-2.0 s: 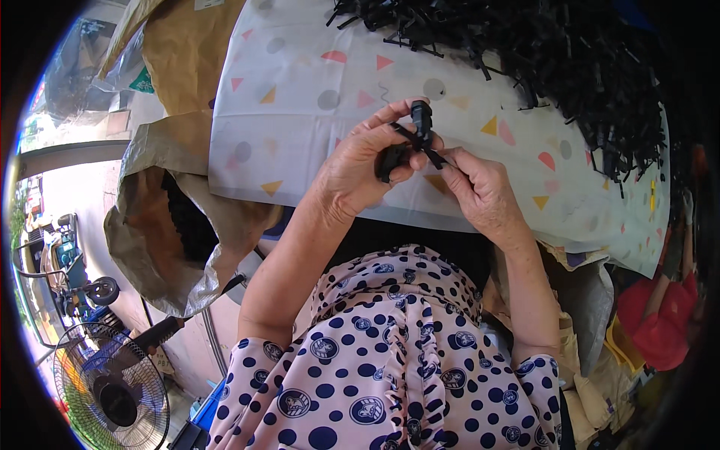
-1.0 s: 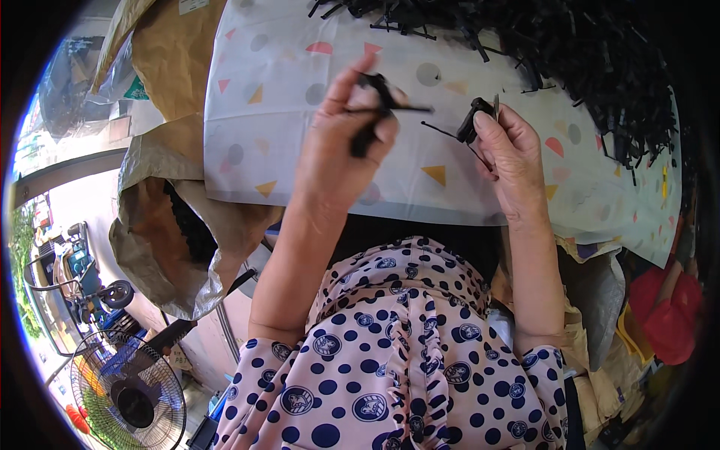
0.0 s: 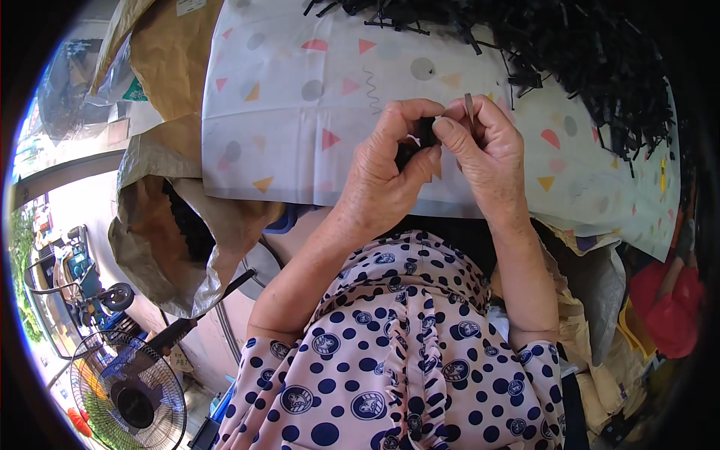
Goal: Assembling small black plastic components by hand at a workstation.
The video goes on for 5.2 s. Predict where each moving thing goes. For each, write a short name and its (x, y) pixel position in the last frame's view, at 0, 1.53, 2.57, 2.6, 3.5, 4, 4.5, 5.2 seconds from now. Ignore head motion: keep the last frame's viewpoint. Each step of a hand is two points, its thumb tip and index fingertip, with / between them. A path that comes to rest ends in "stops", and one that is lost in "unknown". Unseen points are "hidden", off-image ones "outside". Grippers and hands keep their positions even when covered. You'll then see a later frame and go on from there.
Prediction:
small metal blade: (469, 109) (486, 124) (434, 127) (433, 127) hidden hidden hidden hidden
black plastic part: (403, 155) (399, 174) hidden hidden hidden hidden hidden hidden
black plastic part: (480, 139) (430, 126) (426, 125) (425, 125) hidden hidden hidden hidden
black plastic part: hidden hidden hidden hidden (520, 74) (398, 145) (407, 140) (415, 137)
left hand: (431, 153)/(434, 109) (419, 120)/(432, 91) (420, 140)/(430, 106) (419, 140)/(430, 107) (163, 231)/(143, 220) (390, 166)/(394, 108) (416, 157)/(418, 120) (416, 148)/(421, 120)
right hand: (433, 125)/(443, 116) (470, 135)/(453, 120) (438, 126)/(419, 110) (437, 126)/(420, 109) (515, 99)/(523, 104) (417, 177)/(415, 170) (430, 148)/(421, 151) (429, 141)/(417, 147)

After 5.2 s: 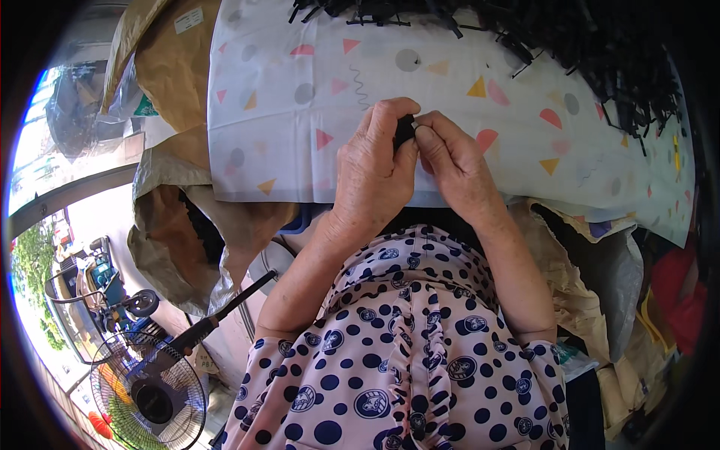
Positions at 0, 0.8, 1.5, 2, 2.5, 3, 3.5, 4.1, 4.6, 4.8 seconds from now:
small metal blade: hidden (467, 116) (442, 120) (482, 96) (518, 76) (483, 105) (430, 116) (450, 113) (498, 105) (490, 110)
black plastic part: (404, 129) (439, 137) (431, 119) (399, 128) (417, 176) (429, 149) (403, 144) (408, 133) (428, 169) (422, 184)
black plastic part: hidden hidden hidden hidden (496, 55) (454, 120) (416, 118) (423, 108) (466, 126) (462, 133)
left hand: (407, 139)/(407, 112) (440, 153)/(452, 115) (426, 136)/(435, 98) (403, 142)/(408, 103) (440, 130)/(437, 111) (459, 147)/(452, 99) (423, 139)/(419, 102) (439, 122)/(430, 94) (464, 118)/(481, 95) (463, 136)/(475, 105)
right hand: (418, 132)/(409, 138) (446, 138)/(435, 123) (445, 124)/(426, 110) (442, 124)/(439, 99) (503, 83)/(504, 76) (469, 111)/(469, 119) (433, 120)/(431, 130) (464, 111)/(447, 115) (490, 109)/(472, 109) (473, 122)/(458, 115)

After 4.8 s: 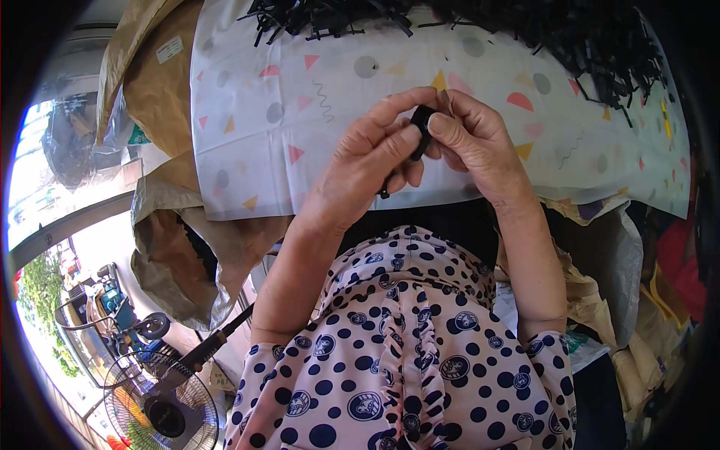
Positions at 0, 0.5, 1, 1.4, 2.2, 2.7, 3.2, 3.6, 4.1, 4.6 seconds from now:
small metal blade: (447, 102) (394, 116) (367, 114) hidden hidden (376, 120) (384, 111) (391, 106) (400, 99) (431, 52)
black plastic part: (421, 130) (383, 114) (363, 112) hidden hidden hidden hidden hidden hidden hidden
black plastic part: hidden hidden hidden (401, 23) (329, 123) (367, 115) (377, 117) (340, 112) (375, 126) (384, 118)
left hand: (419, 133)/(432, 100) (384, 130)/(385, 91) (356, 125)/(360, 90) (163, 249)/(151, 235) (304, 133)/(324, 101) (378, 134)/(370, 96) (378, 129)/(382, 92) (346, 120)/(335, 83) (365, 128)/(374, 95) (394, 136)/(393, 100)
right hand: (429, 118)/(416, 113) (398, 112)/(379, 105) (367, 116)/(359, 99) (398, 39)/(413, 46) (363, 157)/(366, 152) (377, 116)/(368, 103) (387, 115)/(374, 105) (388, 117)/(381, 110) (392, 104)/(386, 104) (401, 124)/(396, 136)

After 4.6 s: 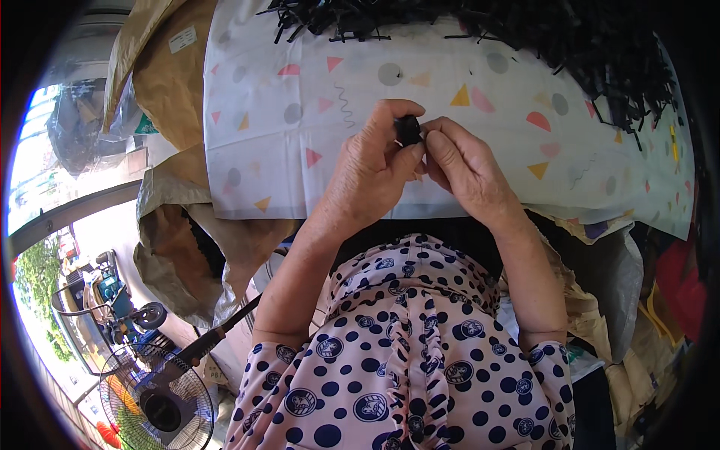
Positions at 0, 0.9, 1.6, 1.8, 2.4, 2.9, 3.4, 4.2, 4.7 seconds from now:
small metal blade: (459, 68) (499, 12) (462, 139) (464, 133) (477, 121) (490, 112) (491, 117) (419, 123) (388, 122)
black plastic part: (407, 130) (379, 169) (418, 173) (414, 172) (403, 171) (393, 170) (423, 194) (380, 152) hidden
black plastic part: hidden hidden (439, 113) (424, 116) (412, 126) (415, 121) (459, 153) (409, 121) (383, 121)
left hand: (415, 149)/(418, 113) (376, 124)/(391, 146) (445, 118)/(438, 83) (446, 131)/(431, 94) (412, 137)/(410, 113) (409, 113)/(425, 81) (452, 137)/(464, 128) (406, 135)/(412, 98) (370, 136)/(379, 106)
right hand: (425, 138)/(419, 149) (486, 14)/(492, 21) (478, 131)/(462, 133) (476, 130)/(467, 124) (420, 128)/(421, 132) (474, 117)/(458, 117) (472, 138)/(461, 117) (421, 127)/(406, 111) (390, 126)/(379, 111)

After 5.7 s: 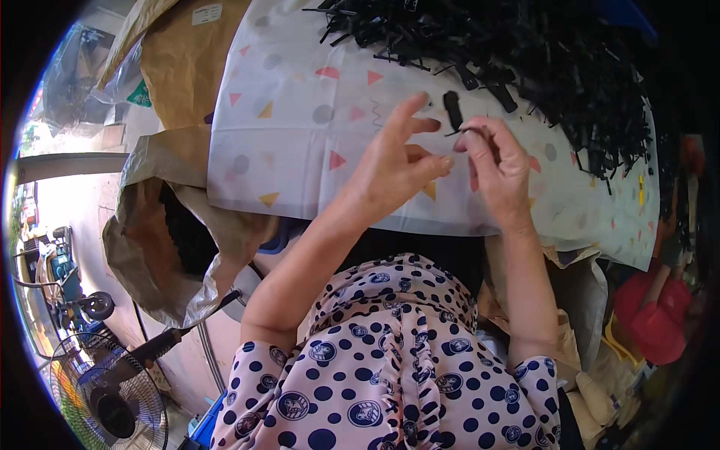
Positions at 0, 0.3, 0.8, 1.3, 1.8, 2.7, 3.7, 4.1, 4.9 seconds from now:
small metal blade: (457, 143) (470, 144) (460, 154) (460, 151) (449, 165) hidden hidden hidden hidden
black plastic part: (452, 109) (442, 139) (452, 147) (454, 151) (421, 147) (417, 237) (197, 210) hidden hidden
black plastic part: hidden hidden hidden hidden hidden hidden hidden (500, 89) (414, 253)
left hand: (434, 160)/(416, 103) (446, 162)/(441, 122) (444, 166)/(452, 135) (448, 161)/(459, 133) (420, 154)/(422, 121) (420, 253)/(434, 218) (214, 215)/(198, 197) (201, 223)/(185, 202) (403, 257)/(419, 244)
right hand: (473, 128)/(469, 122) (452, 149)/(451, 146) (471, 150)/(451, 142) (464, 151)/(449, 141) (453, 170)/(443, 164) (435, 246)/(427, 245) (480, 107)/(488, 97) (505, 107)/(513, 96) (432, 251)/(424, 238)

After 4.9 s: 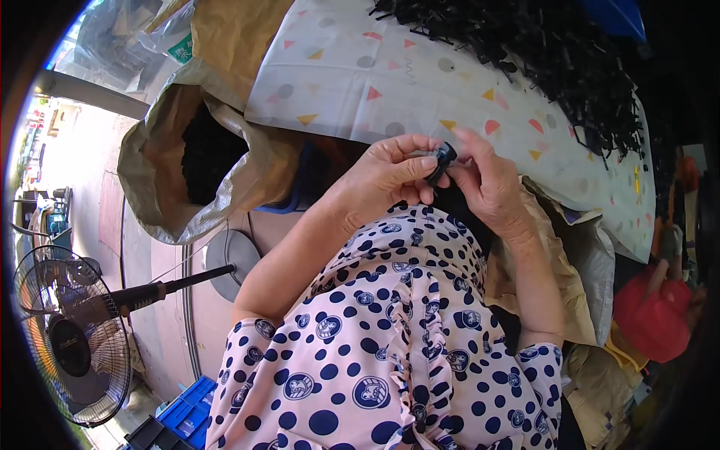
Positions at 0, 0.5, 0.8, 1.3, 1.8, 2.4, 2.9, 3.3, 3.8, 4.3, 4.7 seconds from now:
small metal blade: hidden hidden hidden (457, 143) (465, 137) (455, 123) (448, 114) (482, 108) (519, 104) (479, 129) (476, 107)
black plastic part: (441, 161) (429, 153) (423, 151) (408, 129) (421, 148) (443, 146) (439, 113) (429, 84) (459, 127) (452, 127) (446, 114)
black plastic part: hidden hidden hidden hidden hidden hidden (505, 68) (505, 68) (509, 83) (479, 99) (472, 98)
left hand: (433, 157)/(445, 154) (429, 169)/(434, 140) (422, 163)/(431, 137) (406, 134)/(409, 106) (418, 148)/(424, 123) (443, 161)/(453, 131) (438, 125)/(441, 108) (444, 89)/(441, 86) (472, 93)/(481, 103) (473, 96)/(476, 92) (468, 114)/(474, 92)
right hand: (455, 168)/(451, 141) (441, 156)/(429, 138) (432, 154)/(424, 136) (447, 149)/(439, 141) (447, 146)/(442, 142) (455, 142)/(446, 150) (450, 116)/(443, 122) (486, 87)/(490, 89) (514, 105)/(515, 106) (484, 133)/(486, 124) (479, 105)/(471, 99)

